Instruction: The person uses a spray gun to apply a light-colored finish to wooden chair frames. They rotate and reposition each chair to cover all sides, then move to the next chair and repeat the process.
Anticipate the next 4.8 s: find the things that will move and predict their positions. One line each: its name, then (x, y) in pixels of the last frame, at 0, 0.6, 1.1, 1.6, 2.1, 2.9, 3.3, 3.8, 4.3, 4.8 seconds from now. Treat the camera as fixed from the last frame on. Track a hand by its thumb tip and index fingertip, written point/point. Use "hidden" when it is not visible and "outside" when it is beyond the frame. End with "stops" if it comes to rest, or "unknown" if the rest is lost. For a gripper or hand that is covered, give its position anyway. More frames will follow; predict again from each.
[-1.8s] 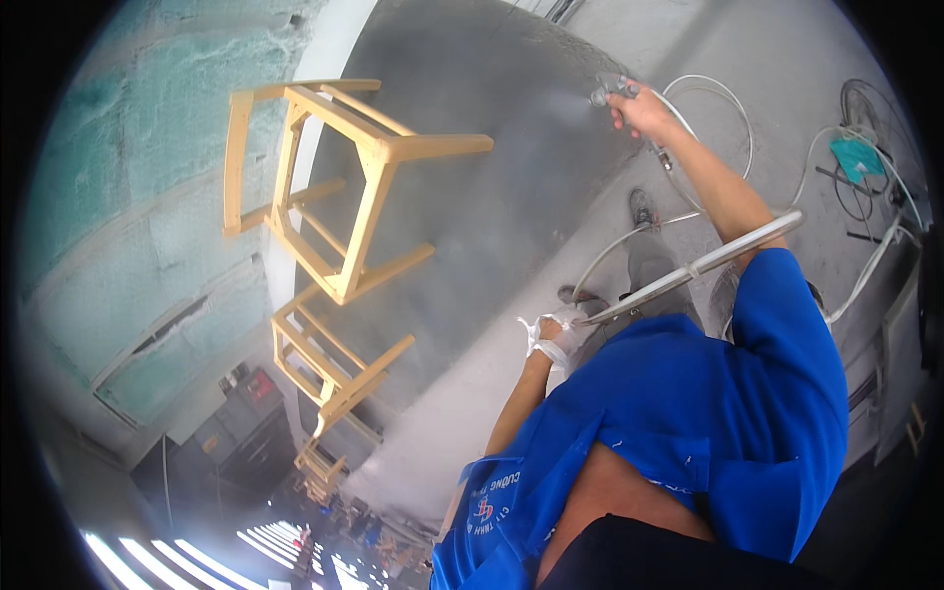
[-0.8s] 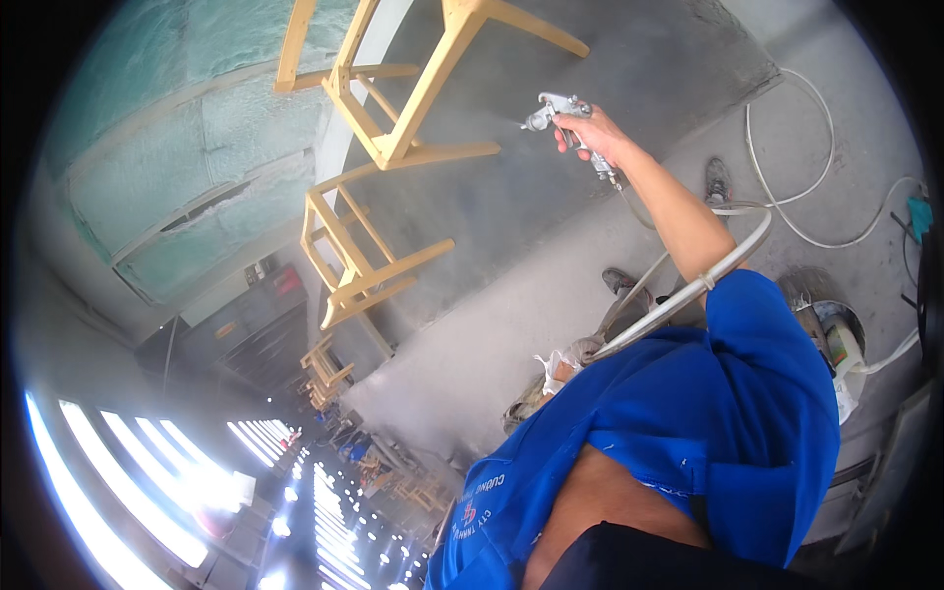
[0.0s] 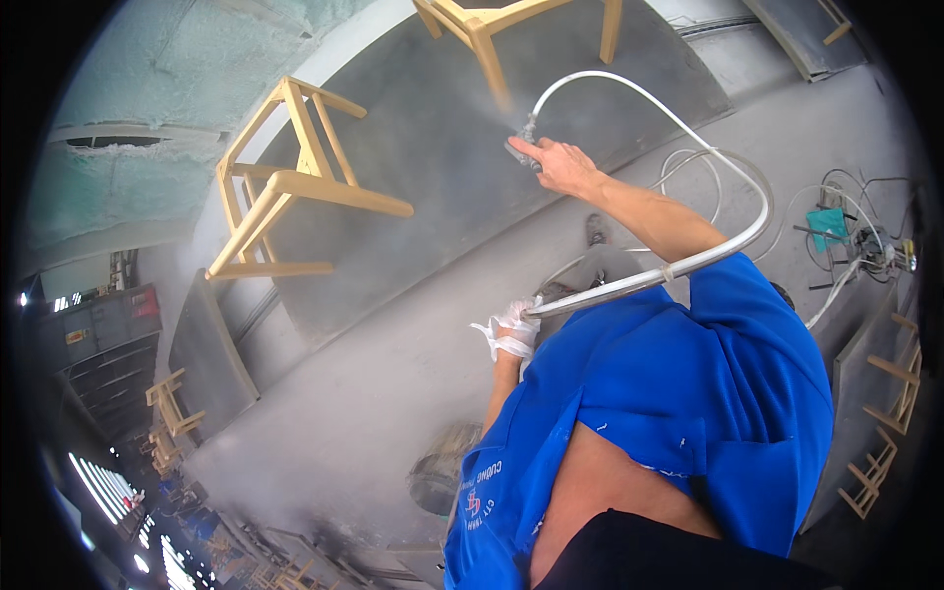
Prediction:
silver spray gun: (525, 145) (733, 38) (555, 109) (452, 58) (492, 120) outside outside outside (646, 73) (394, 284)
white spray hose: (668, 273) (695, 266) (746, 273) (694, 261) (675, 285) (715, 208) (798, 231) (812, 256) (848, 210) (437, 243)
wooden chair frame: (292, 189) (292, 189) (292, 189) (292, 189) (292, 189) (292, 189) (292, 189) (292, 189) (292, 189) (327, 155)
left hand: (534, 311)/(533, 310) (551, 293)/(543, 293) (568, 288)/(564, 287) (521, 309)/(518, 302) (480, 316)/(484, 312) (509, 284)/(509, 275) (597, 247)/(591, 244) (619, 230)/(604, 226) (360, 293)/(383, 291) (347, 255)/(346, 248)
right hand: (546, 171)/(510, 140) (716, 37)/(734, 16) (578, 130)/(530, 96) (480, 67)/(438, 51) (492, 132)/(471, 106) outside outside (739, 4)/outside (649, 98)/(622, 59) (405, 306)/(389, 271)

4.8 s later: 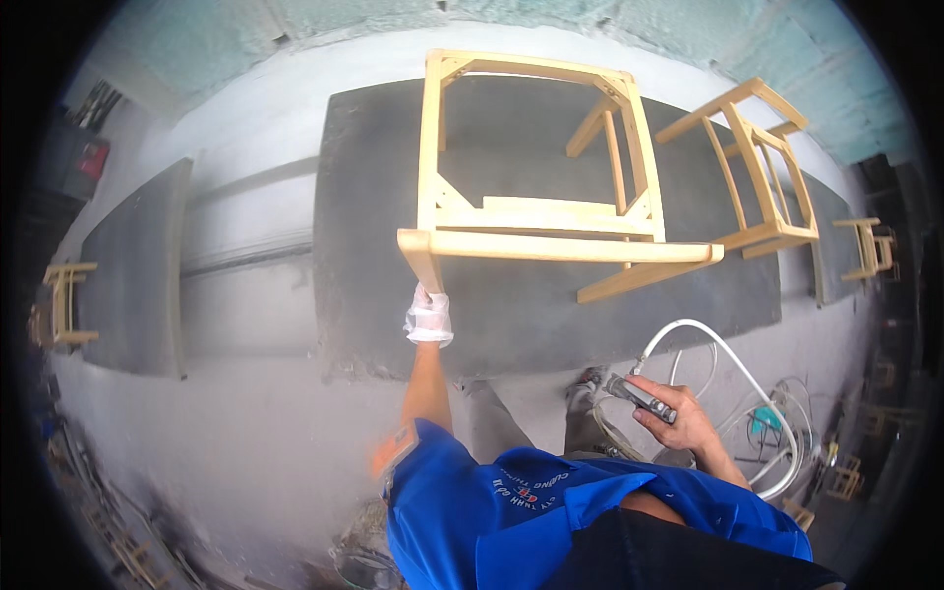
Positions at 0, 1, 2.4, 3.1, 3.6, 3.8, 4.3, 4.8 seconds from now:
silver spray gun: (631, 392) (509, 123) (544, 76) (596, 156) (608, 140) (571, 135) (590, 96) (517, 46)
white spray hose: (767, 401) (512, 286) (560, 254) (524, 299) (559, 293) (514, 285) (527, 261) (585, 285)
wooden chair frame: (543, 184) (476, 24) (499, 19) (513, 12) (513, 14) (513, 13) (512, 14) (515, 5)
left hand: (441, 288)/(436, 276) (431, 70)/(401, 82) (426, 38)/(402, 24) (436, 33)/(407, 15) (441, 33)/(417, 27) (440, 29)/(417, 20) (444, 30)/(423, 28) (440, 35)/(407, 17)
right hand: (639, 417)/(631, 378) (499, 118)/(500, 116) (540, 70)/(532, 57) (589, 148)/(609, 153) (604, 136)/(603, 127) (572, 126)/(579, 126) (580, 89)/(598, 88) (504, 58)/(523, 27)

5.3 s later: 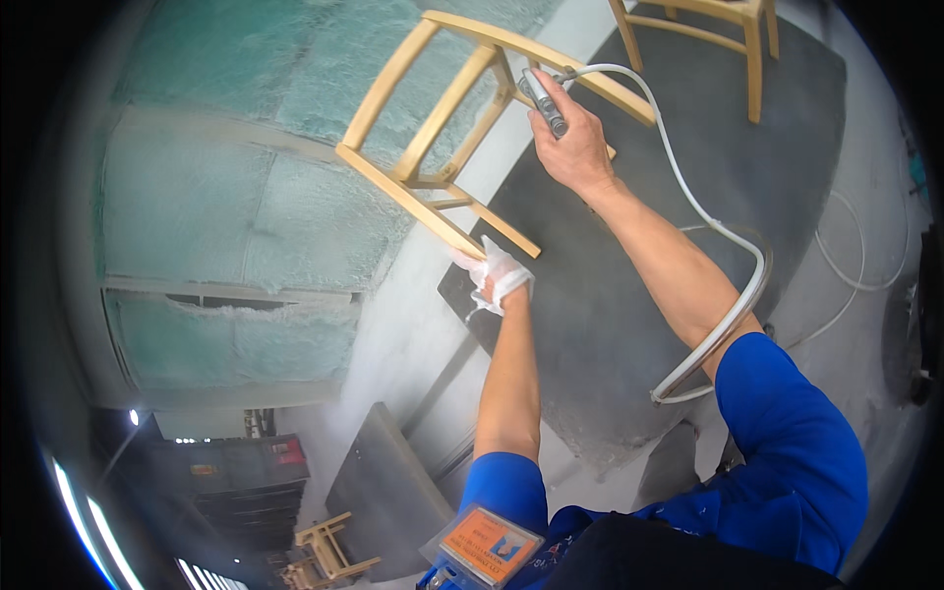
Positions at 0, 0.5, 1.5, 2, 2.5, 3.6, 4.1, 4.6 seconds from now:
silver spray gun: (541, 100) (429, 121) (894, 221) (852, 84) (798, 123) outside (786, 27) (746, 207)
white spray hose: (745, 299) (723, 261) (871, 416) (900, 404) (863, 280) (863, 162) (895, 226) (868, 328)
wooden chair frame: (469, 130) (474, 122) (546, 197) (571, 169) stops
left hand: (487, 242)/(453, 250) (504, 245)/(472, 258) (595, 355)/(582, 367) (777, 304)/(758, 279) (814, 367)/(816, 367) (839, 305)/(835, 296) (829, 338)/(829, 325) (828, 484)/(831, 470)
right hand: (529, 114)/(529, 69) (422, 138)/(404, 97) (903, 197)/(877, 182) unknown

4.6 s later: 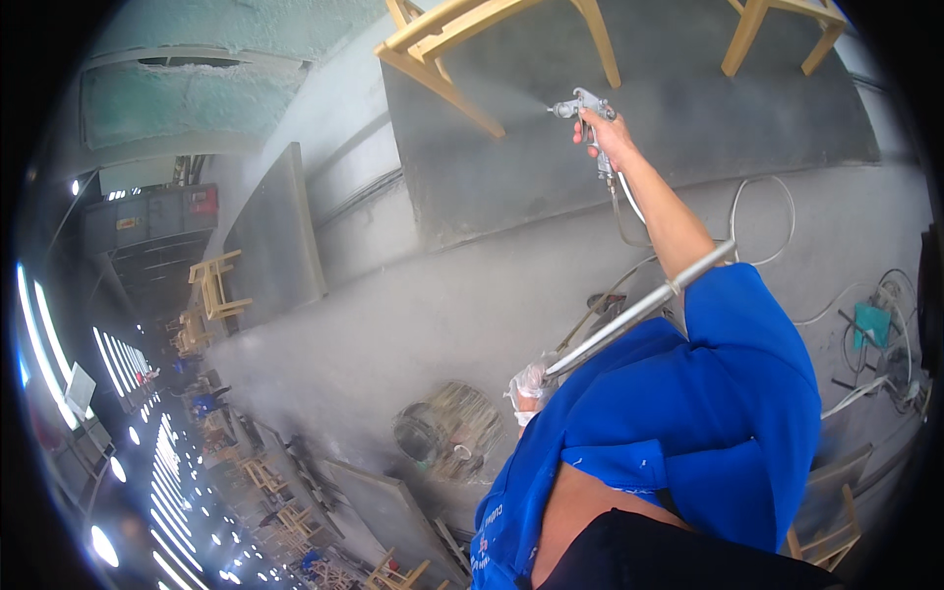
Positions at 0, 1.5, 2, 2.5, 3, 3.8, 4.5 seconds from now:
silver spray gun: (590, 114) (617, 147) (402, 187) (476, 198) (392, 126) (419, 92) (348, 153)
white spray hose: (664, 292) (521, 310) (451, 367) (437, 318) hidden hidden (335, 289)
left hand: (554, 374)/(561, 363) (404, 297)/(409, 292) (376, 282)/(380, 280) (358, 256)/(364, 247) unknown
right hand: (579, 109)/(576, 112) (609, 145)/(614, 136) (421, 204)/(378, 170) (471, 205)/(480, 179) (384, 127)/(401, 112) (411, 91)/(430, 86) (349, 160)/(348, 136)

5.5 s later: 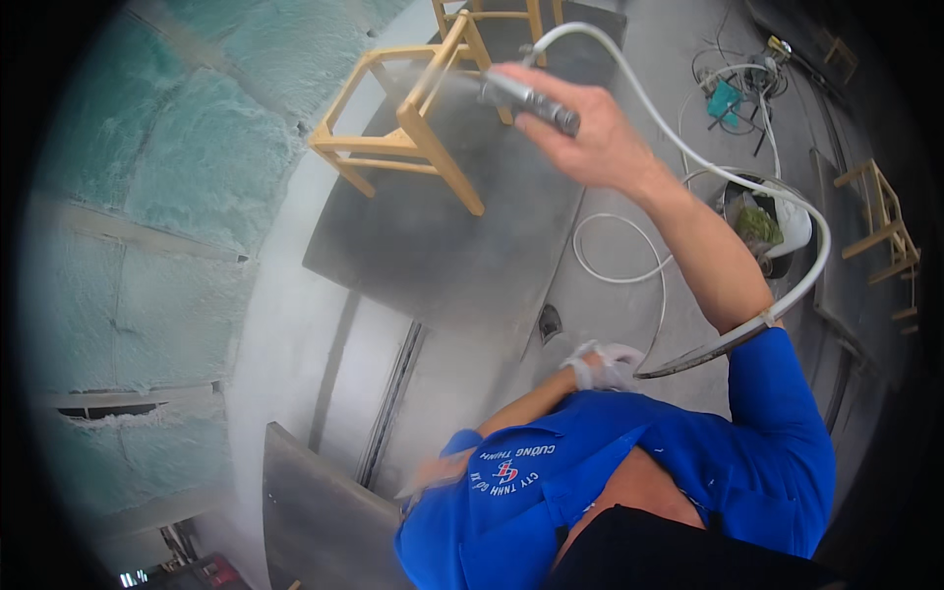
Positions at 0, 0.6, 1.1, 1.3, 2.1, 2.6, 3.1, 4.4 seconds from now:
silver spray gun: (524, 97) (645, 49) (674, 54) (665, 47) (535, 26) outside (407, 24) (516, 122)
white spray hose: (760, 322) (777, 141) (777, 107) (776, 85) (677, 21) (624, 36) (617, 57) (606, 220)
wooden chair frame: (406, 125) (411, 102) (418, 109) (393, 124) (418, 139) (430, 109) (423, 112) (460, 92)
left hand: (632, 388)/(634, 362) (332, 132)/(327, 150) (332, 122)/(325, 136) (314, 158)/(310, 176) (461, 180)/(482, 185) (484, 144)/(471, 153) (457, 183)/(455, 182) (378, 103)/(350, 124)
right hand: (522, 138)/(491, 82) (642, 61)/(642, 44) (669, 56)/(681, 46) (658, 52)/(662, 39) (549, 33)/(516, 21) outside (413, 32)/(389, 23) (509, 120)/(511, 114)

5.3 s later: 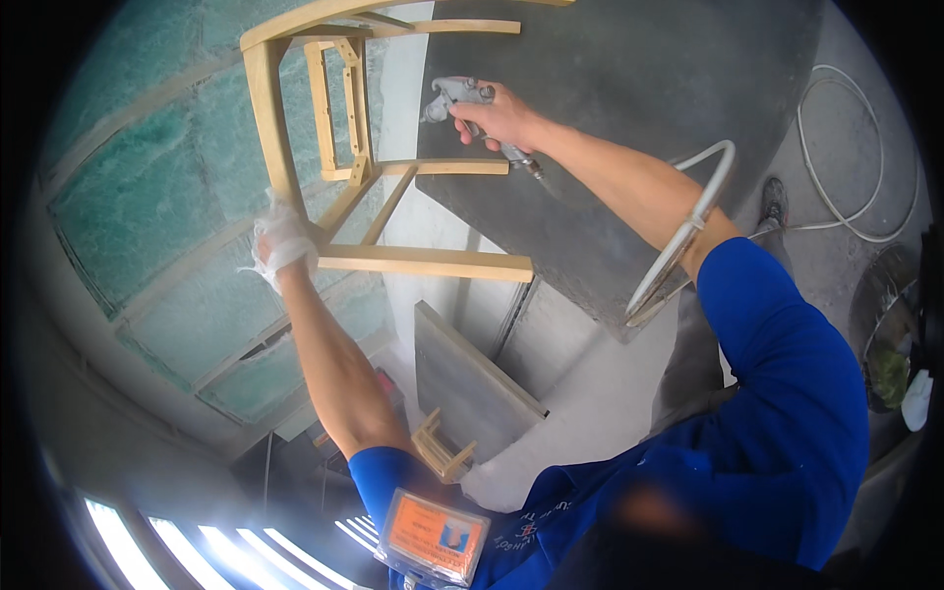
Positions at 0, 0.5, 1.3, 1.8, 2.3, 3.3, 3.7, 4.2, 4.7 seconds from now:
silver spray gun: (465, 100) (530, 115) (454, 112) (579, 86) (851, 168) hidden hidden hidden (742, 29)
white spray hose: (690, 224) (673, 236) (717, 243) (737, 342) (801, 410) hidden hidden hidden hidden
wooden chair frame: (361, 140) (356, 144) (373, 140) (384, 86) (453, 51) (464, 93) stops
left hand: (294, 214)/(276, 201) (297, 182)/(285, 205) (303, 176)/(282, 193) (311, 153)/(307, 169) (478, 116)/(451, 130) (793, 207)/(796, 213) (790, 151)/(781, 153) (809, 184)/(802, 179) (768, 315)/(764, 295)
right hand: (451, 116)/(439, 104) (521, 128)/(514, 105) (455, 133)/(428, 92) (566, 116)/(573, 61) (842, 177)/(842, 102) unknown

